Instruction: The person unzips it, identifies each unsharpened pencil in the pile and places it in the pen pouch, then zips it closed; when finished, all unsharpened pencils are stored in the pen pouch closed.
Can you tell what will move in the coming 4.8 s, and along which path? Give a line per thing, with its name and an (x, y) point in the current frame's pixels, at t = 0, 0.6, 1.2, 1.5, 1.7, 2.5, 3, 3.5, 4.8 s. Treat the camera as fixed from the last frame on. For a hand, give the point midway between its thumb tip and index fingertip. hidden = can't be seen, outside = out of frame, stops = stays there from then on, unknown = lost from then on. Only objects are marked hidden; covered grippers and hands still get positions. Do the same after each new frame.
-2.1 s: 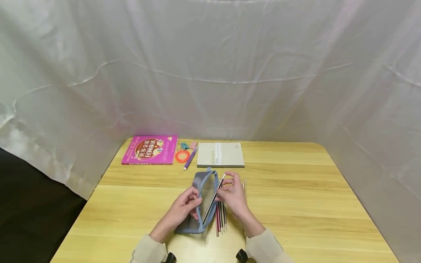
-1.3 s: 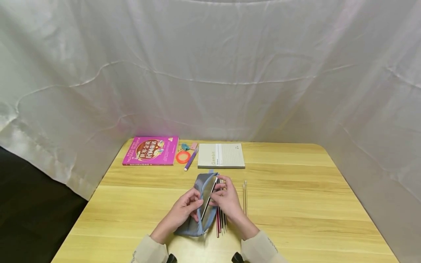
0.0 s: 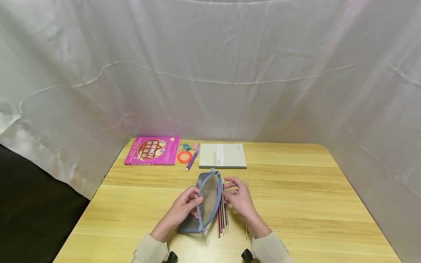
dark patterned sharpened pencil: (226, 207) (227, 206) (229, 206) (232, 204) (237, 212) stops
olive striped sharpened pencil: (224, 209) (224, 209) (224, 209) (224, 209) (224, 209) (229, 208) (235, 215) stops
black striped sharpened pencil: (222, 210) (222, 210) (222, 210) (222, 210) (222, 210) (222, 210) (228, 208) (233, 216) (233, 216)
right hand: (225, 186) (226, 194) (229, 194) (230, 194) (227, 193) (223, 194) (228, 194) (221, 193) (223, 193)

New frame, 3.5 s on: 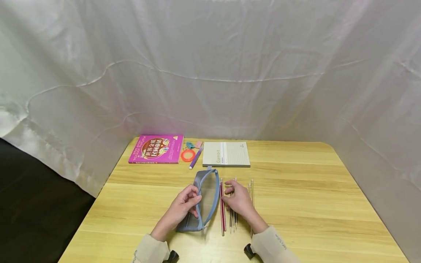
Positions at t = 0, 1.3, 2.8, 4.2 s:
pink unsharpened pencil: (224, 205) (224, 205) (229, 195) (215, 197)
right hand: (224, 191) (226, 192) (231, 183) (217, 187)

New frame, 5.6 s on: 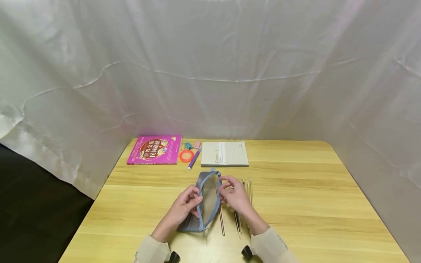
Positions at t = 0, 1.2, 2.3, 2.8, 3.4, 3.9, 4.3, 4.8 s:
red striped unsharpened pencil: (220, 210) (220, 208) (225, 200) (223, 193) (219, 194) (213, 195) (211, 195) (211, 197)
right hand: (220, 184) (219, 195) (224, 187) (227, 178) (225, 177) (219, 182) (214, 187) (213, 190)

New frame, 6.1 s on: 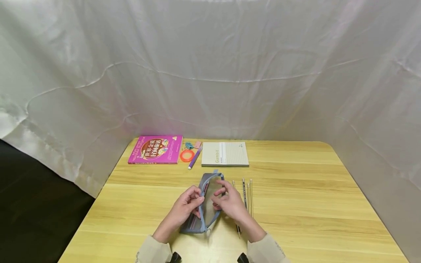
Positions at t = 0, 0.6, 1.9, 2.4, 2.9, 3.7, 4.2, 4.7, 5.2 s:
blue mesh pen pouch: (203, 204) (204, 203) (203, 204) (203, 206) (203, 207) (205, 200) (207, 191) stops
left hand: (205, 198) (204, 197) (205, 201) (206, 206) (204, 216) (197, 221) (191, 207) (192, 206) (194, 209)
right hand: (216, 189) (226, 183) (222, 183) (219, 190) (220, 193) (223, 189) (222, 188) (194, 210) (195, 214)

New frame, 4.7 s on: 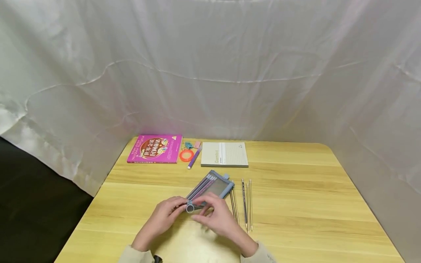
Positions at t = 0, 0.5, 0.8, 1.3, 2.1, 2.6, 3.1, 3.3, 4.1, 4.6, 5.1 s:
blue mesh pen pouch: (210, 191) (210, 191) (210, 191) (210, 191) (210, 191) (210, 191) (207, 191) (206, 191) (204, 190) (200, 193) (200, 193)
left hand: (191, 205) (193, 209) (194, 208) (194, 208) (194, 208) (194, 209) (188, 209) (188, 208) (184, 211) (171, 208) (172, 206)
right hand: (194, 210) (195, 213) (195, 213) (194, 213) (203, 203) (206, 203) (210, 201) (212, 200) (219, 193) (234, 183) (232, 183)

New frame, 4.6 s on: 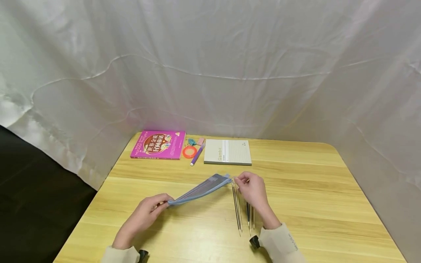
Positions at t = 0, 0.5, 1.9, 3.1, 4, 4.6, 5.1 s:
blue mesh pen pouch: (202, 190) (202, 190) (193, 189) stops
left hand: (173, 204) (174, 202) (164, 183) (166, 192) stops
right hand: (236, 181) (235, 181) (226, 192) (221, 202) stops

